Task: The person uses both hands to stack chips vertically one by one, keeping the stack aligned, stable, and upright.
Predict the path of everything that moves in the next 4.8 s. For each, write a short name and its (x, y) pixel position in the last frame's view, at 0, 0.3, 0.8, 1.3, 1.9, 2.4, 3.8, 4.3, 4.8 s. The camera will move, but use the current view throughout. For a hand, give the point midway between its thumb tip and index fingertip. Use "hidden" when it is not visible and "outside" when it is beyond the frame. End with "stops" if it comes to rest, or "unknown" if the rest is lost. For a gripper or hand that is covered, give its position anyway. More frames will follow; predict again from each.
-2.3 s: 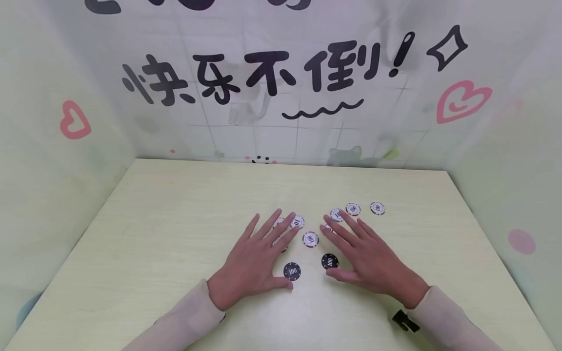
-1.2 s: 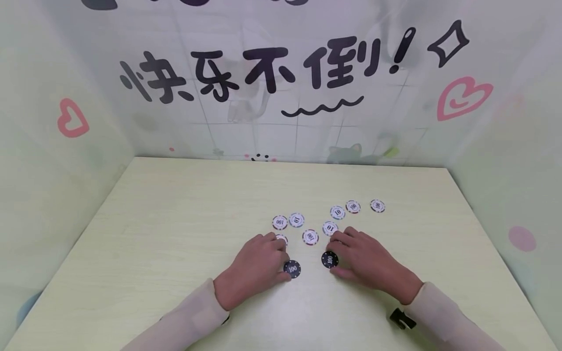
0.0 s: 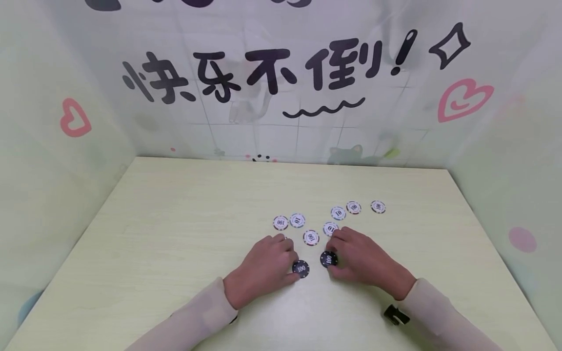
black 100 poker chip: (328, 259) (325, 259) (313, 263) (305, 267) stops
right hand: (321, 260) (317, 258) (305, 263) (296, 265) (293, 266) (298, 264) (351, 244) stops

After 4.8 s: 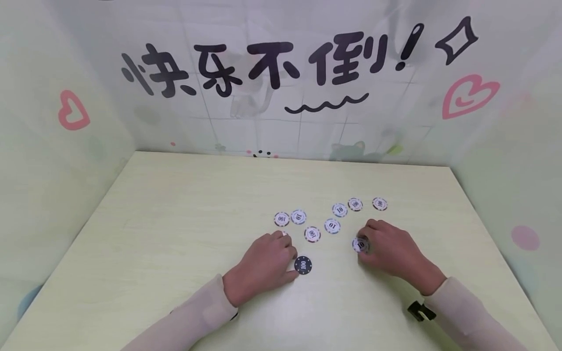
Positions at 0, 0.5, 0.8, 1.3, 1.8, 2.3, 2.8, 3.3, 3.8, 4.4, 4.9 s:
white 10 poker chip: (361, 245) (361, 246) (361, 246) (361, 246) (356, 246) (348, 246) (338, 245) (328, 249) (318, 253) (308, 259) (304, 264)
right hand: (353, 246) (355, 247) (356, 246) (355, 246) (350, 246) (341, 244) (332, 244) (321, 248) (310, 252) (301, 259) (297, 263)

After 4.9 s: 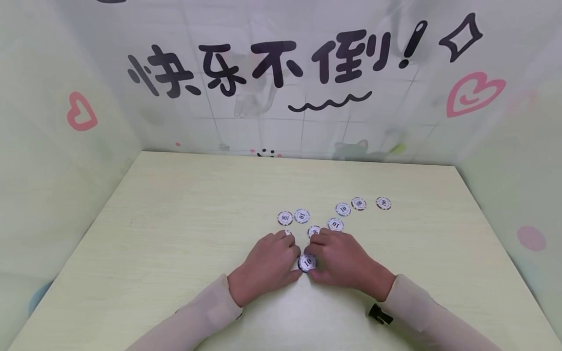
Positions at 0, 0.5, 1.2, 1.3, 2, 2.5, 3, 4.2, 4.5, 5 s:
white 100 poker chip: (315, 232) (315, 232) (315, 232) (315, 232) (316, 232) (317, 236) (318, 237) (315, 245) (313, 251) (309, 257)
right hand: (300, 261) (299, 262) (306, 245) (307, 242) (309, 235) (310, 236) (312, 238) (310, 245) (307, 251) (303, 257)

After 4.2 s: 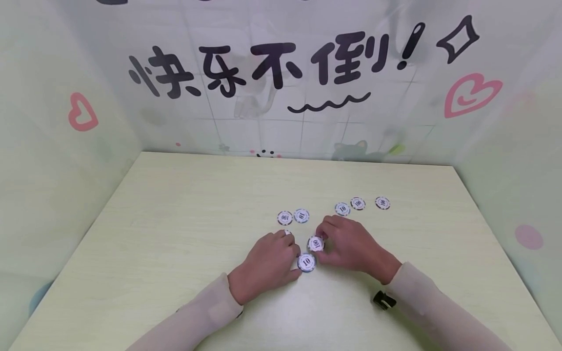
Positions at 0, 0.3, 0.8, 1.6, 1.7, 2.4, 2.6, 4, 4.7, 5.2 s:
white 100 poker chip: (315, 245) (312, 251) (308, 257) stops
right hand: (310, 245) (306, 251) (303, 256) unknown

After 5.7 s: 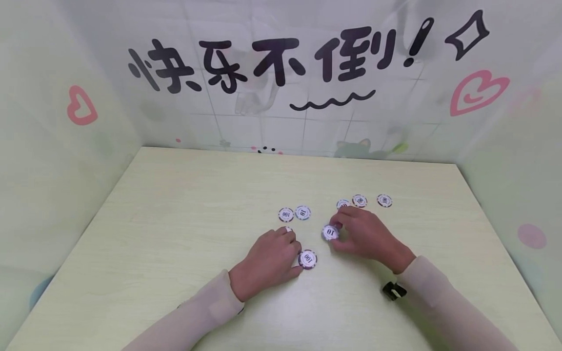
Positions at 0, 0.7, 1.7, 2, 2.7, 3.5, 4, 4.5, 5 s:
white 10 poker chip: (330, 232) (324, 242) (311, 257) (309, 257) stops
right hand: (324, 233) (318, 243) (305, 257) (302, 258) (300, 259) (307, 251) (320, 233) (330, 220) (335, 213)

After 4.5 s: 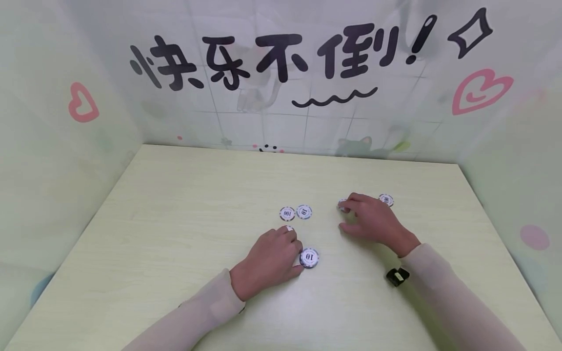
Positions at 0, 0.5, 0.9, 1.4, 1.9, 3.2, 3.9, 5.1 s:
white 10 poker chip: (343, 205) (343, 205) (346, 204) (344, 207) (344, 207) (334, 221) (328, 231) (315, 249)
right hand: (332, 216) (337, 210) (337, 209) (338, 210) (337, 209) (327, 222) (322, 232) (310, 250)

